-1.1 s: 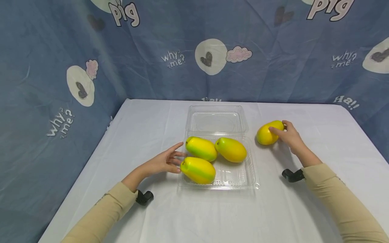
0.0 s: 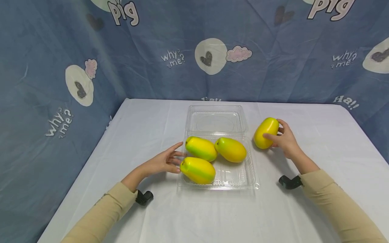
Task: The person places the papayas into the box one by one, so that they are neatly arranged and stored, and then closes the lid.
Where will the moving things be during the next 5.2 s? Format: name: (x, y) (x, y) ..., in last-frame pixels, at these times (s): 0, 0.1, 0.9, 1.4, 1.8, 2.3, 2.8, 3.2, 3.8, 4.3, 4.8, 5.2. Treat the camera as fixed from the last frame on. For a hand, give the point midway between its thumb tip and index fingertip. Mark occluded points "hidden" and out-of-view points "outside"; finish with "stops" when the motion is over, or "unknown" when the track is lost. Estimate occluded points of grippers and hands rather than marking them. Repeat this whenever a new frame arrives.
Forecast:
yellow papaya: (266, 133) (266, 133) (267, 133) (262, 133) (256, 139) (242, 155) (232, 166) (230, 170) (231, 172) stops
left hand: (177, 155) (177, 155) (177, 155) (177, 155) (177, 154) (178, 154) (178, 154) (178, 155) (178, 155) (178, 155) (175, 150) (172, 132)
right hand: (264, 126) (264, 126) (265, 125) (260, 126) (251, 134) (235, 152) (225, 165) (222, 170) (225, 173) (225, 171) (234, 150) (246, 126)

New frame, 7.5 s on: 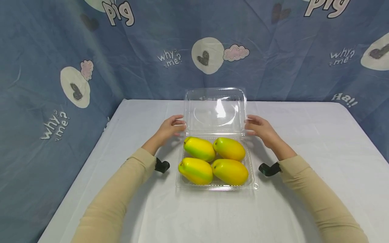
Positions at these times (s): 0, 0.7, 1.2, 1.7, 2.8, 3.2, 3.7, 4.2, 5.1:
clear plastic clamshell box: (216, 146) (216, 143) (217, 145) (217, 148) (217, 158) (217, 160) stops
left hand: (179, 121) (176, 116) (174, 116) (170, 122) (166, 151) (167, 163) (171, 173) (170, 174) (178, 186)
right hand: (240, 121) (244, 112) (248, 110) (254, 119) (261, 153) (257, 164) (251, 175) (249, 175) (247, 173)

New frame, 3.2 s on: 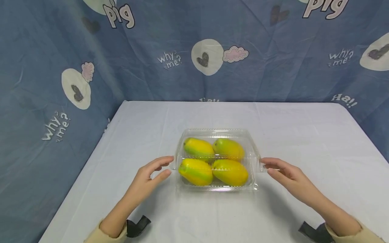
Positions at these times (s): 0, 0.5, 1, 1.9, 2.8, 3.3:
left hand: (167, 164) (171, 173) (170, 174) (178, 186) (178, 189) (177, 186)
right hand: (257, 165) (251, 175) (249, 176) (246, 173) (244, 175) (245, 177)

